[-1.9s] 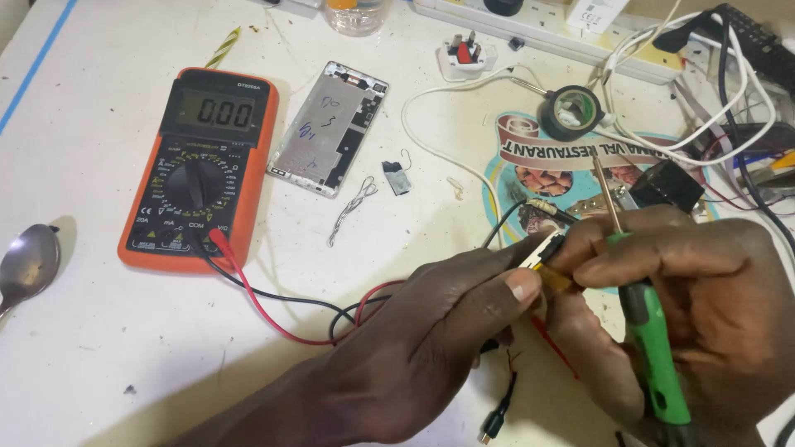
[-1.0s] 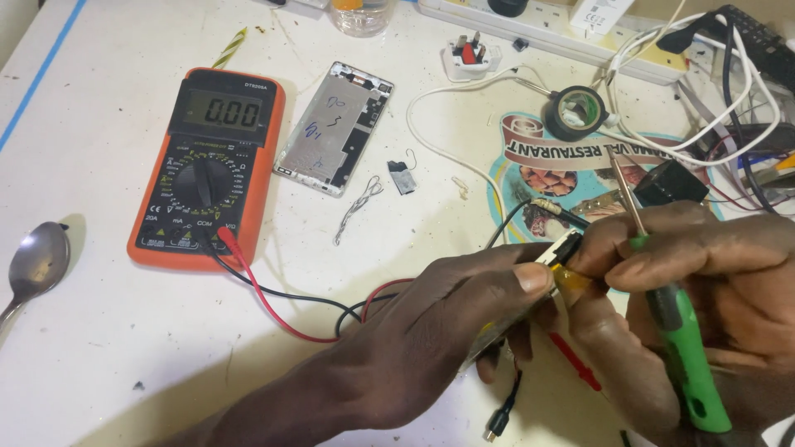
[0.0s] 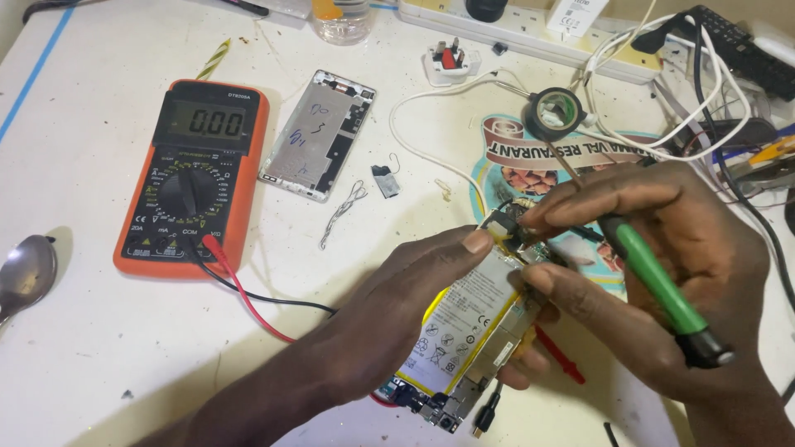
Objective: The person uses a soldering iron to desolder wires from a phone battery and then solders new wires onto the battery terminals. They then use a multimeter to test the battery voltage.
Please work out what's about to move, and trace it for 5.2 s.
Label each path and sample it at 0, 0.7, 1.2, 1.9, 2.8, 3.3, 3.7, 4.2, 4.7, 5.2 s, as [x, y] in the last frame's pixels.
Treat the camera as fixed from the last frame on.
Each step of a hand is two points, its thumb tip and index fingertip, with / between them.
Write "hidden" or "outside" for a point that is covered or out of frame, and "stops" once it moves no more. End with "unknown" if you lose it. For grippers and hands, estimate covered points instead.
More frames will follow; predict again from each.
opened smartphone with yellow-edged battery: [472, 323] [479, 333] [471, 323] [483, 331] [473, 318] [481, 322] [487, 314] [470, 295] [471, 333] [498, 317]
green-handled screwdriver: [643, 267] [638, 251] [644, 312] [635, 333] [585, 306] [558, 313] [583, 320] [622, 304] [592, 329] [639, 321]
left hand: [491, 236]/[547, 261] [488, 267]/[522, 272] [504, 228]/[497, 283] [464, 370]/[488, 283] [499, 354]/[550, 217] [485, 204]/[501, 246] [505, 323]/[532, 217] [465, 346]/[546, 226] [497, 385]/[532, 317] [485, 358]/[497, 247]
right hand: [527, 273]/[565, 220] [530, 251]/[567, 231] [535, 281]/[564, 292] [545, 334]/[556, 301] [526, 257]/[535, 248] [496, 282]/[519, 258] [508, 297]/[559, 267] [519, 267]/[566, 253] [557, 287]/[522, 277] [521, 264]/[573, 254]

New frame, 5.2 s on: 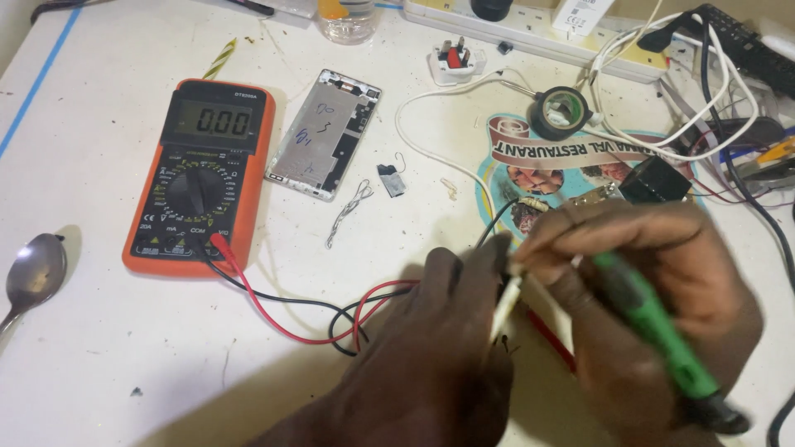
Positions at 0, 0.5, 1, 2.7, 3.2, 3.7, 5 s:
opened smartphone with yellow-edged battery: [504, 313] [501, 339] [512, 334] [508, 316] [510, 309] [505, 309] [488, 280]
green-handled screwdriver: [646, 317] [692, 224] [678, 270] hidden hidden [741, 290] [729, 254]
left hand: [491, 354]/[503, 244] [553, 347]/[588, 263] [567, 333]/[573, 339] [553, 339]/[562, 266] [568, 331]/[576, 262] [573, 337]/[580, 277] [529, 288]/[535, 212]
right hand: [527, 260]/[580, 250] [606, 189]/[614, 161] [550, 283]/[597, 234] unknown

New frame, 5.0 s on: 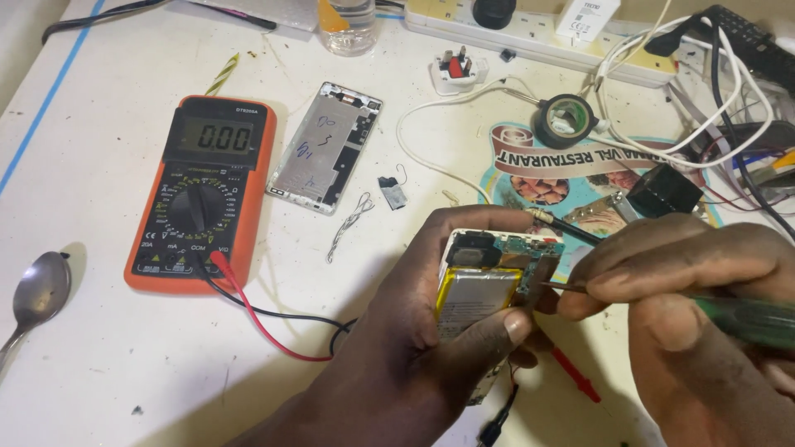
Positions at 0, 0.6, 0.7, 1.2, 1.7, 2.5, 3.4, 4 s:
opened smartphone with yellow-edged battery: [484, 304] [484, 296] [480, 297] [465, 286] [486, 297] [415, 263] [382, 241] [423, 261]
green-handled screwdriver: [733, 317] [609, 334] [570, 345] [554, 381] [573, 377] [597, 183] [559, 185] [559, 185]
small metal nail clipper tool: hidden hidden hidden hidden hidden hidden [750, 139] [724, 140]
left hand: [526, 316]/[535, 231] [487, 325]/[508, 185] [492, 315]/[489, 178] [444, 351]/[465, 182] [468, 361]/[497, 205] [475, 238]/[443, 189] [437, 223]/[400, 167] [487, 244]/[458, 200]
right hand: [661, 300]/[619, 280] [580, 308]/[521, 241] [531, 368]/[512, 251] [463, 300]/[482, 251] [483, 323]/[495, 277] [571, 210]/[613, 230] [751, 157]/[750, 146] [717, 147]/[746, 138]

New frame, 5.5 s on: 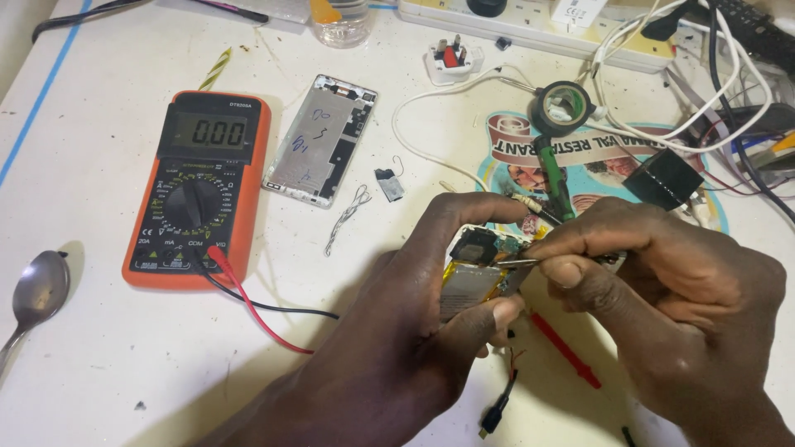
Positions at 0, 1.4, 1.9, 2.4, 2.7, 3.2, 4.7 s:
opened smartphone with yellow-edged battery: [475, 288] [500, 297] [503, 314] [454, 292] [406, 266] [377, 243] [484, 340]
small metal nail clipper tool: [565, 260] [532, 298] [560, 276] [582, 258] [601, 245] [531, 244] [599, 311]
left hand: [512, 301]/[525, 222] [504, 316]/[534, 210] [547, 308]/[555, 202] [512, 266]/[500, 216] [315, 141]/[457, 163] [292, 121]/[423, 127] [474, 233]/[549, 333]
right hand: [562, 262]/[550, 249] [548, 211]/[586, 256] unknown

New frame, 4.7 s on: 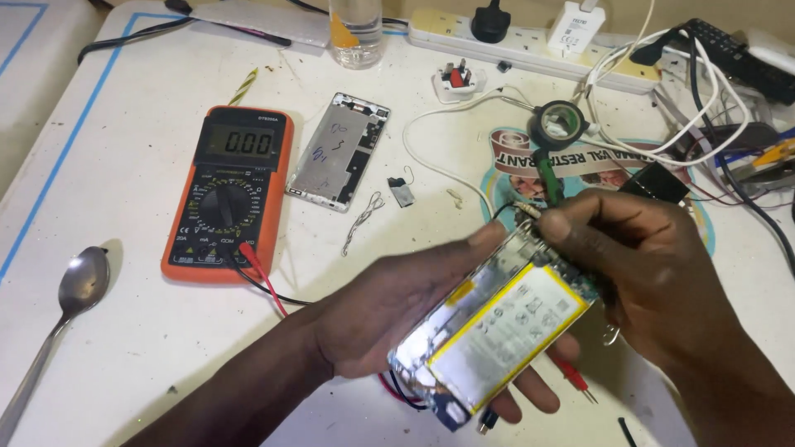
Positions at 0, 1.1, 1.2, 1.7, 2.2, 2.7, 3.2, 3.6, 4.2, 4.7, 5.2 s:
opened smartphone with yellow-edged battery: [494, 323] [400, 214] [393, 212] [389, 209] [380, 205] [375, 205] [385, 207] [375, 204] [377, 203] [368, 196] [387, 210]
small metal nail clipper tool: [596, 298] [504, 320] [498, 320] [493, 325] [487, 325] [474, 329] [485, 325] [479, 322] [469, 327] [473, 324] [479, 287]
left hand: [486, 224]/[552, 312] [411, 164]/[419, 158] [421, 170]/[414, 155] [434, 179]/[402, 157] [429, 172]/[388, 146] [424, 177]/[381, 150] [441, 186]/[400, 159] [429, 172]/[391, 161] [436, 186]/[389, 158] [427, 165]/[386, 182] [426, 173]/[364, 133]
right hand: [547, 224]/[550, 243] [480, 284]/[488, 272] [478, 287]/[485, 276] [472, 290]/[483, 287] [470, 285]/[479, 286] [457, 290]/[468, 289] [459, 292]/[474, 290] [456, 282]/[468, 281] [451, 281]/[460, 288] [451, 286]/[462, 283] [450, 286]/[454, 254]

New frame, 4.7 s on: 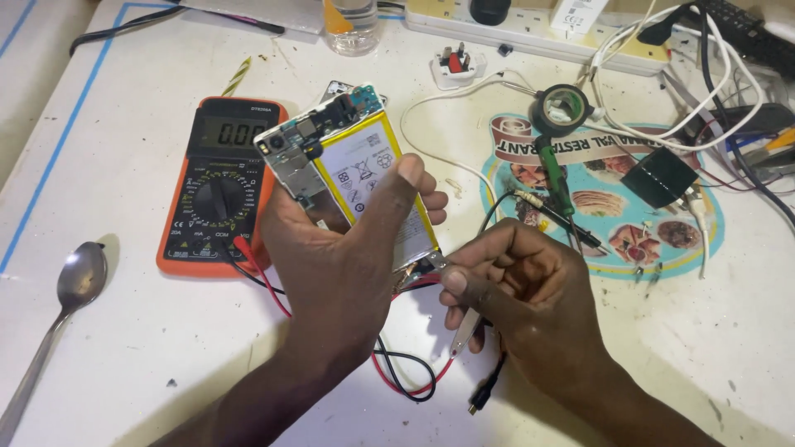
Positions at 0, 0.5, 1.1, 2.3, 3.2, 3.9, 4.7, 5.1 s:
opened smartphone with yellow-edged battery: [354, 186] [378, 201] [395, 228] [433, 264] [422, 278] [415, 272] [406, 257] [410, 266]
small metal nail clipper tool: [467, 315] [473, 278] [450, 250] [485, 211] [507, 238] [496, 253] [493, 266] [474, 255]
left hand: [414, 153]/[374, 172] [416, 162]/[354, 122] [435, 187]/[396, 143] [443, 177]/[442, 186] [456, 186]/[466, 217] [431, 178]/[455, 206] [383, 141]/[441, 187] [408, 171]/[450, 205]
right hand: [444, 277]/[457, 274] [444, 277]/[448, 245] [452, 277]/[445, 231] [490, 214]/[481, 196] [481, 227]/[488, 234] [466, 246]/[475, 258] [473, 232]/[473, 266] [471, 240]/[472, 272]

